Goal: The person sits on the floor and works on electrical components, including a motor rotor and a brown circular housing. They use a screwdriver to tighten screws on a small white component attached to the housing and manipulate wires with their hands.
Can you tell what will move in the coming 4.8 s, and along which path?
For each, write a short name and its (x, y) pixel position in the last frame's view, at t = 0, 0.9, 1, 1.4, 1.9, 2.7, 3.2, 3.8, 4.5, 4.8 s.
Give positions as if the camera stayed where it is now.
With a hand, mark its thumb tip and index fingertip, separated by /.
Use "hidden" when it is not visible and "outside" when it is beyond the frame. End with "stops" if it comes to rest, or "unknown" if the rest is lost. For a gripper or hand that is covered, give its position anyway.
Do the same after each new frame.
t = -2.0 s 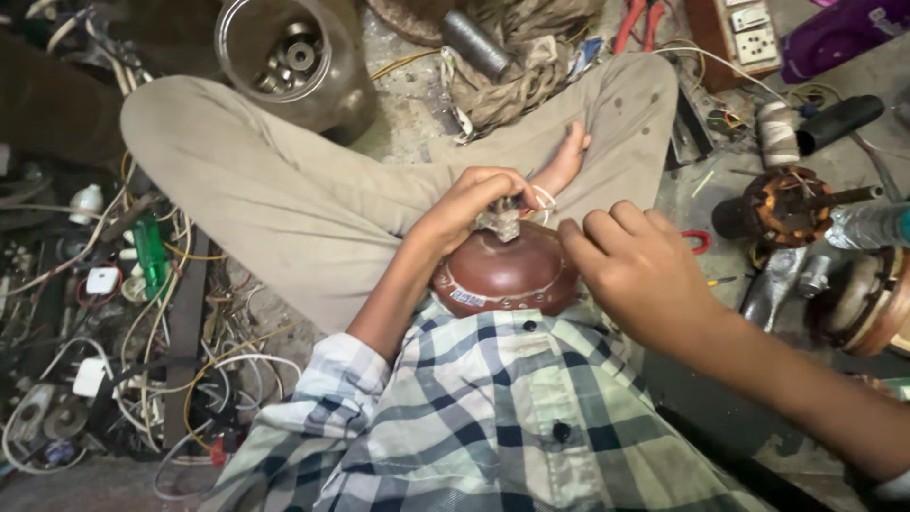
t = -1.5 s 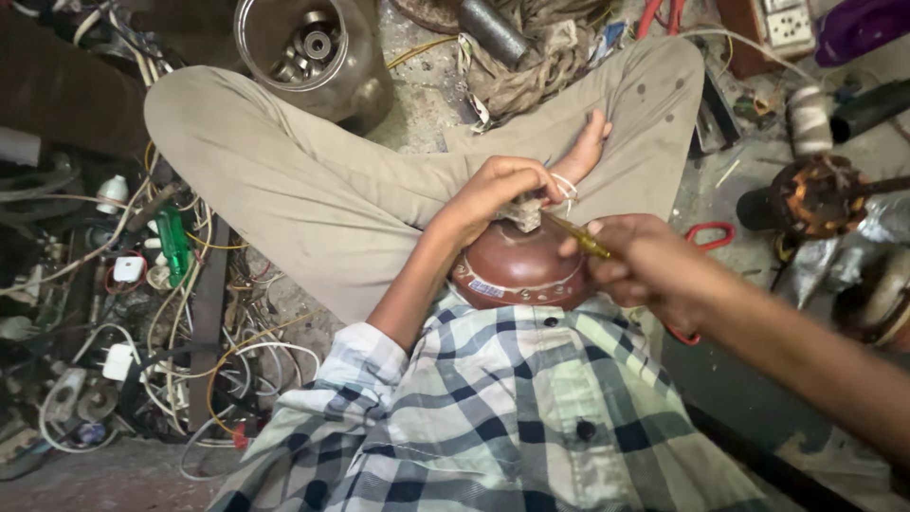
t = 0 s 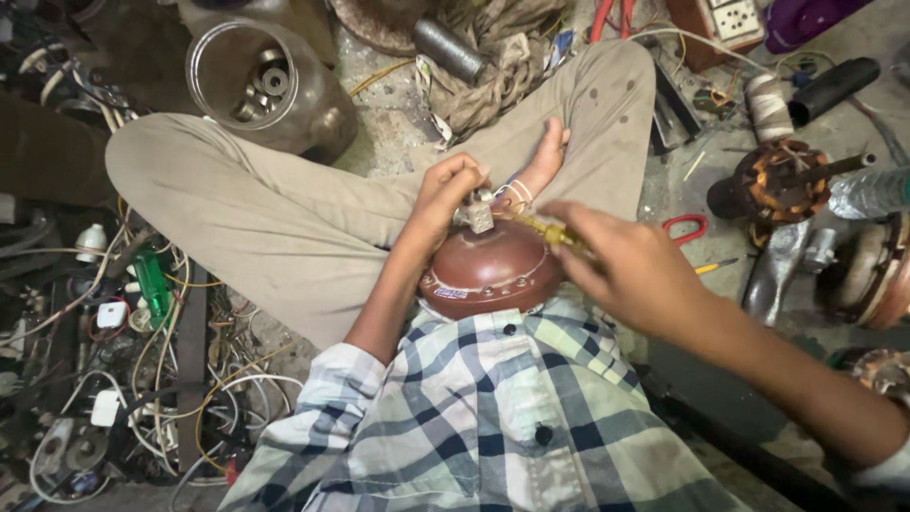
brown round fan motor housing with wires: (491, 269) (489, 267) (490, 267) (489, 273) (495, 279) (499, 274) (495, 273) (494, 276) (493, 273) (507, 280)
yellow-handled screwdriver: (543, 229) (522, 222) (521, 219) (506, 214) (539, 245) (584, 220) (533, 201) (578, 212) (566, 200) (566, 230)
left hand: (481, 171)/(482, 185) (480, 171)/(482, 188) (480, 171)/(481, 188) (487, 178)/(481, 190) (499, 192)/(481, 205) (494, 185)/(495, 195) (491, 183)/(494, 192) (495, 178)/(498, 188) (505, 190)/(501, 174) (506, 247)/(495, 226)
right hand: (561, 254)/(550, 215) (542, 244)/(533, 218) (539, 242)/(532, 218) (553, 248)/(530, 218) (547, 234)/(528, 254) (565, 245)/(566, 219) (522, 224)/(517, 213) (552, 237)/(549, 203) (544, 227)/(541, 220) (532, 243)/(535, 212)

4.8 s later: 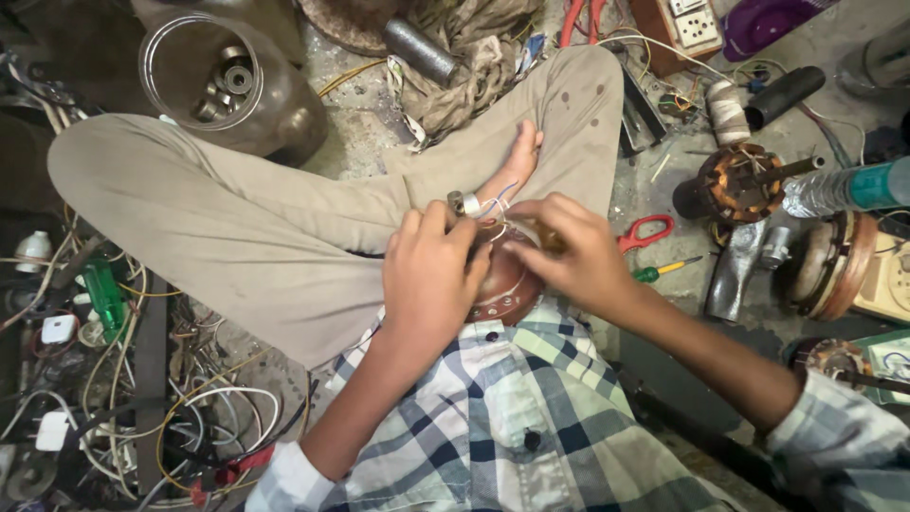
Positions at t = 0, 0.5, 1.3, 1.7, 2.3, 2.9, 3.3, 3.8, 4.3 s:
brown round fan motor housing with wires: (491, 284) (465, 273) (468, 278) (471, 277) (466, 271) (474, 273) (473, 271) (470, 270) (462, 266)
yellow-handled screwdriver: (547, 233) (550, 242) (553, 195) (569, 175) (524, 232) (507, 217) (502, 219) (569, 247) (513, 232)
left hand: (489, 251)/(477, 230) (516, 256)/(508, 252) (487, 211)/(489, 204) (492, 239)/(497, 227) (507, 164)/(498, 201) (488, 189)/(506, 162) (491, 186)/(499, 161) (489, 160)/(499, 167) (496, 201)/(522, 190)
right hand: (514, 247)/(517, 216) (526, 247)/(532, 232) (526, 211)/(524, 221) (541, 183)/(547, 199) (506, 252)/(506, 219) (510, 229)/(493, 204) (509, 231)/(506, 211) (543, 257)/(543, 233) (496, 244)/(509, 218)

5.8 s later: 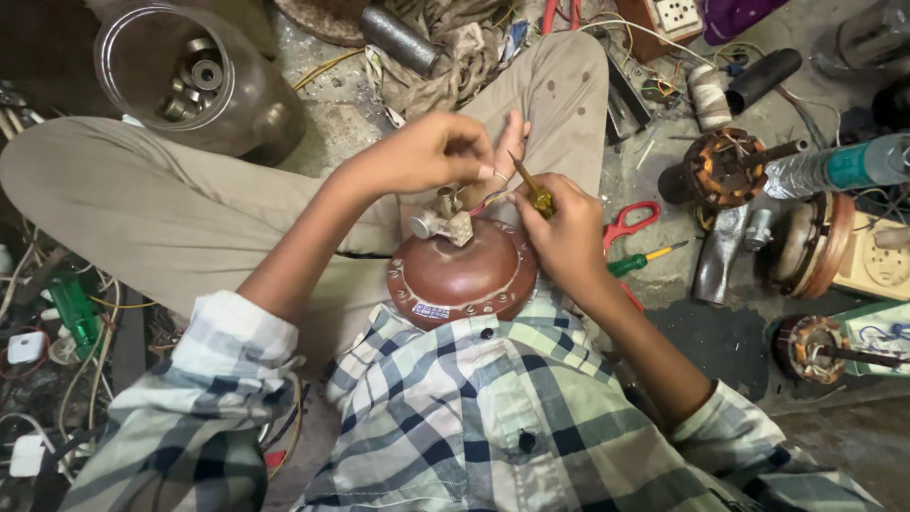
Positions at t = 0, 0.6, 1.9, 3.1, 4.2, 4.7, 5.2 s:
yellow-handled screwdriver: (533, 188) (559, 178) (565, 180) (539, 206) (553, 174) (543, 172) (591, 191)
left hand: (483, 178)/(483, 172) (505, 194)/(515, 187) (512, 200)/(498, 198) (502, 198)/(504, 191) (507, 201)/(511, 187) (512, 199)/(521, 182) (514, 194)/(515, 186)
right hand: (517, 198)/(527, 189) (531, 201)/(529, 195) (526, 192)/(524, 188) (522, 209)/(526, 191) (534, 197)/(531, 195) (528, 189)/(530, 203) (555, 192)/(562, 186)

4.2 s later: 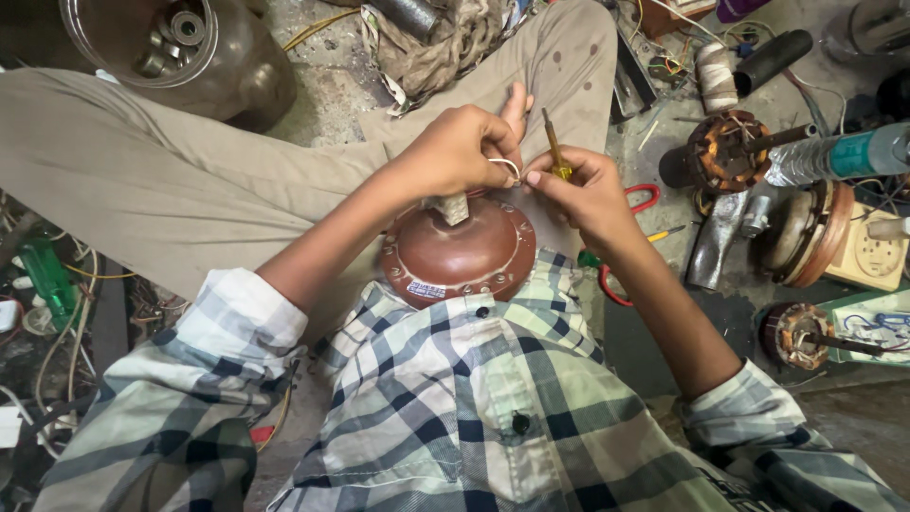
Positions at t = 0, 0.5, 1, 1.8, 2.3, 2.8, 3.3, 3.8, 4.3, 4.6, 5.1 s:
yellow-handled screwdriver: (556, 154) (545, 151) (596, 173) (563, 186) (554, 185) (549, 151) (559, 141) (544, 187) (553, 163) (574, 179) (568, 150)
right hand: (535, 178)/(532, 176) (529, 170)/(531, 184) (558, 173)/(566, 167) (527, 180)/(544, 160) (523, 177)/(534, 162) (531, 171)/(529, 169) (535, 180)/(536, 162) (528, 188)/(533, 167) (533, 164)/(532, 174) (533, 181)/(537, 160) (539, 158)/(539, 179)

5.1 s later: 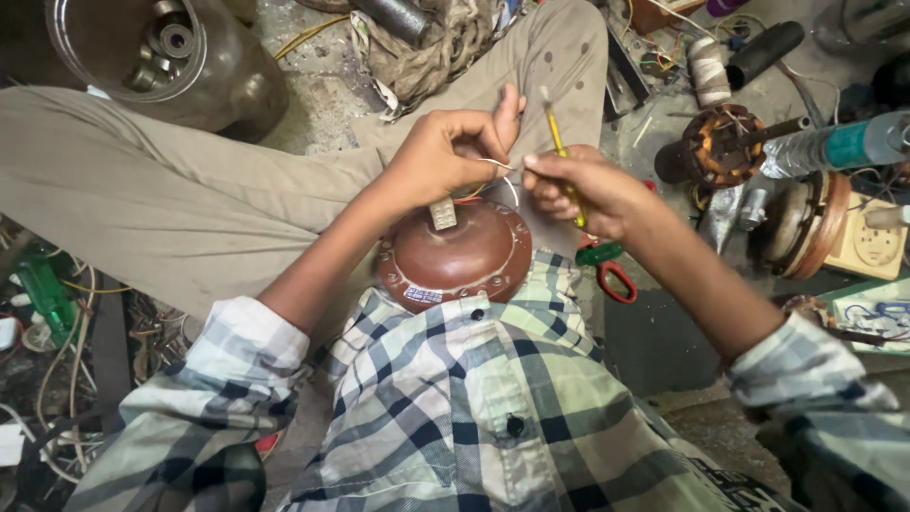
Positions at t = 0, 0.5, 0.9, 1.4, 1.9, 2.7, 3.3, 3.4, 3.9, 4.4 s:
yellow-handled screwdriver: (562, 154) (547, 182) (574, 156) (553, 165) (551, 170) (519, 193) (543, 149) (535, 142) (542, 134) (545, 162)
right hand: (533, 162)/(534, 183) (529, 182)/(531, 169) (535, 173)/(531, 168) (522, 174)/(524, 183) (523, 170)/(521, 172) (513, 179)/(518, 158) (522, 168)/(519, 178) (519, 164)/(516, 176) (513, 161)/(509, 148) (525, 171)/(521, 152)

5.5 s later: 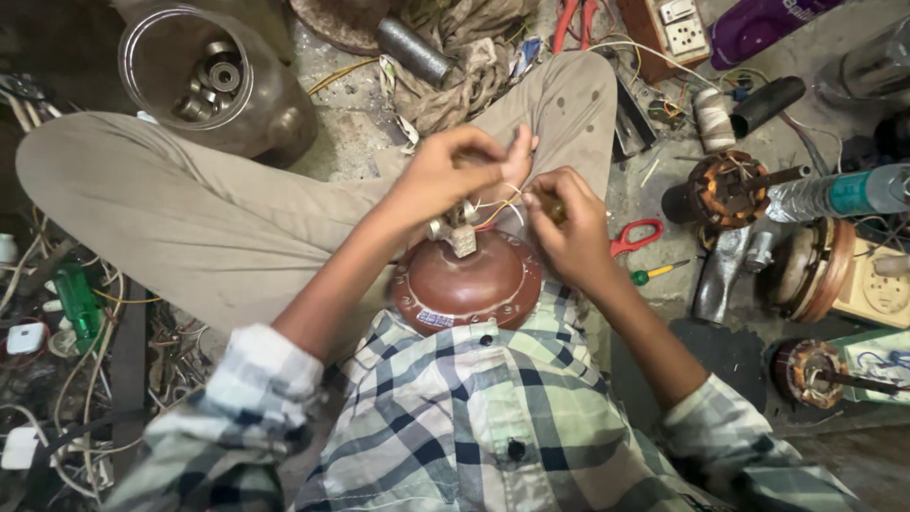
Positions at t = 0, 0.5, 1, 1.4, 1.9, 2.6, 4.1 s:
brown round fan motor housing with wires: (466, 280) (488, 291) (508, 282) (472, 285) (474, 290) (458, 290) (459, 293)
yellow-handled screwdriver: (553, 208) (563, 227) (579, 241) (521, 267) (496, 262) (511, 243) (495, 216)
left hand: (504, 174)/(500, 160) (508, 219)/(520, 194) (504, 284)/(516, 256) (472, 317)/(483, 304) (463, 308)/(461, 296) (460, 216)/(466, 205) (455, 215)/(468, 211)
right hand: (527, 199)/(536, 189) (529, 230)/(549, 214) (540, 236)/(538, 224) (503, 272)/(495, 255) (492, 279)/(471, 260) (486, 259)/(492, 241) (483, 252)/(504, 206)

